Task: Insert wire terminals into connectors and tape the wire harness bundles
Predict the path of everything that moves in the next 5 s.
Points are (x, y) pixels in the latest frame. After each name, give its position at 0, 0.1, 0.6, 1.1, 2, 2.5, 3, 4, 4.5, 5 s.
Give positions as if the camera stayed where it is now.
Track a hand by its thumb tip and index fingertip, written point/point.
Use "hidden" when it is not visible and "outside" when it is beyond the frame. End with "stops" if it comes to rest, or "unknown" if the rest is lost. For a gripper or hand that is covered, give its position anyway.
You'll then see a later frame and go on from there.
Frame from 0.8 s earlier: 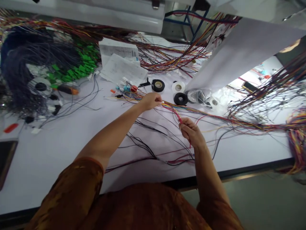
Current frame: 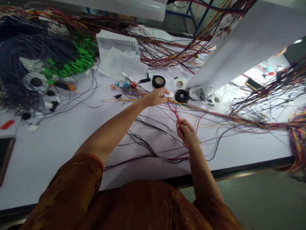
red branched wire with small white connector: (179, 121) (177, 120) (171, 118) (172, 123) (174, 118) (174, 112) (172, 112) (225, 110) (208, 106) (205, 120)
yellow branched wire: (173, 100) (173, 101) (175, 102) (171, 99) (182, 99) (178, 95) (176, 95) (158, 84) (166, 88) (165, 99)
left hand: (165, 100)/(169, 95) (168, 104)/(167, 98) (164, 99)/(164, 97) (164, 99)/(168, 92) (155, 93)/(151, 84) (150, 91)/(147, 92) (151, 90)/(148, 91) (135, 83)/(132, 75) (162, 97)/(165, 85) (130, 97)/(132, 94)
right hand: (179, 125)/(177, 122) (178, 124)/(176, 120) (172, 122)/(170, 120) (174, 97)/(169, 99) (188, 94)/(182, 92) (166, 110)/(164, 110) (164, 110)/(160, 113) (225, 113)/(221, 111) (209, 107)/(207, 106) (205, 131)/(207, 126)

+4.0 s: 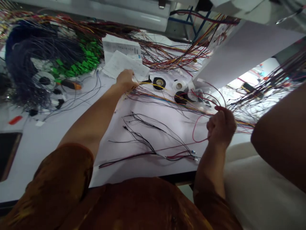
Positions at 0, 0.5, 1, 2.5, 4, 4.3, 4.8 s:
red branched wire with small white connector: (219, 109) (205, 105) (202, 116) (173, 133) (154, 136) (155, 136) (157, 134)
yellow branched wire: (158, 86) (166, 89) (167, 99) stops
red and black wire harness with white connector: (153, 153) (153, 153) (153, 153) (153, 153) (147, 151) (149, 154) (143, 150)
left hand: (137, 84)/(134, 76) (161, 97)/(165, 86) (132, 97)/(133, 94) (98, 158)/(104, 156) (87, 163)/(95, 157) (92, 166)/(97, 160) (95, 166)/(96, 162)
right hand: (219, 111)/(216, 110) (205, 106)/(203, 106) (201, 127)/(202, 123) (168, 131)/(167, 138) (101, 162)/(107, 164) (99, 165)/(101, 169) (143, 149)/(140, 142)

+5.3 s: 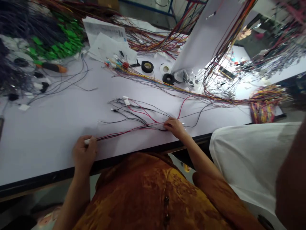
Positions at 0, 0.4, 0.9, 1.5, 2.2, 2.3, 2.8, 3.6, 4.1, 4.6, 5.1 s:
yellow branched wire: (157, 82) (157, 82) (157, 82) (151, 71) (189, 44) (184, 54) (150, 118) (161, 105) (156, 113) (153, 114) (152, 115)
left hand: (95, 138)/(95, 140) (105, 136)/(100, 128) (125, 138)/(130, 132) (124, 138)/(132, 131) (127, 138)/(132, 131) (127, 138)/(131, 131) (121, 87)/(125, 87) (70, 109)/(84, 112) (58, 105)/(71, 102) (153, 116)/(153, 119) (155, 117)/(155, 117)
right hand: (164, 126)/(164, 126) (171, 119)/(170, 119) (168, 83)/(165, 84) (153, 70)/(153, 72) (182, 50)/(176, 55) (184, 56)/(179, 52) (153, 122)/(148, 124) (166, 99)/(164, 104) (155, 117)/(155, 116) (158, 114)/(156, 115) (157, 117)/(154, 117)

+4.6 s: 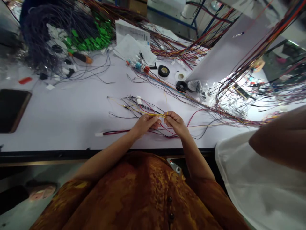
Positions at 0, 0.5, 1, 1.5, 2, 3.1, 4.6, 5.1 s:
yellow branched wire: (162, 116) (160, 117) (159, 118) (160, 118) (175, 116) (166, 119) (167, 116) (164, 113)
left hand: (162, 117)/(160, 120) (163, 119)/(163, 119) (160, 120)/(160, 120) (159, 114)/(157, 112) (140, 108)/(139, 103) (101, 131)/(104, 127) (107, 131)/(106, 130) (106, 128)/(106, 128)
right hand: (167, 116)/(164, 117) (165, 119)/(162, 119) (162, 117)/(163, 119) (164, 118)/(165, 119) (180, 109)/(178, 112) (110, 129)/(112, 131) (109, 131)/(105, 132) (164, 81)/(162, 81)

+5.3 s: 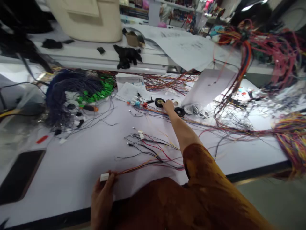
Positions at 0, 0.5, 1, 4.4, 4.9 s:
red branched wire with small white connector: (167, 157) (169, 156) (164, 157) (167, 153) (165, 151)
red and black wire harness with white connector: (157, 162) (143, 162) (153, 168) (146, 165) (144, 163)
black tape roll with tan core: (160, 102) (132, 150) (125, 166) (137, 170) (140, 169)
left hand: (114, 173)/(113, 171) (112, 171)/(111, 169) (112, 176)/(110, 173) (128, 164)/(131, 162) (124, 162)/(127, 162)
right hand: (163, 102)/(165, 102) (132, 144)/(129, 138) (120, 167)/(116, 162) (147, 180)/(143, 169) (151, 183)/(146, 176)

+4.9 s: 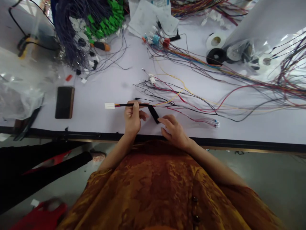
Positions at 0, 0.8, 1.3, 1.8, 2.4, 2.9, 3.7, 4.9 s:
red branched wire with small white connector: (184, 102) (189, 102) (189, 101) (195, 106) (200, 109) (208, 119) (213, 114) (203, 110)
yellow branched wire: (185, 90) (192, 92) (191, 90) (192, 90) (187, 90) (195, 94) (206, 104) (193, 99)
red and black wire harness with white connector: (158, 105) (159, 103) (156, 102) (157, 103) (163, 112) (167, 104) (168, 110) (167, 108)
black tape roll with tan core: (154, 114) (157, 110) (163, 114) (165, 106) (168, 99) (182, 109) (181, 100) (179, 119)
left hand: (137, 102)/(140, 104) (153, 102)/(157, 103) (149, 100)/(153, 102) (149, 101)/(152, 102) (158, 116)/(160, 115) (167, 102)/(166, 104) (166, 113)/(166, 112) (171, 109)/(169, 109)
right hand: (163, 126)/(159, 119) (163, 123)/(161, 113) (167, 121)/(165, 110) unknown

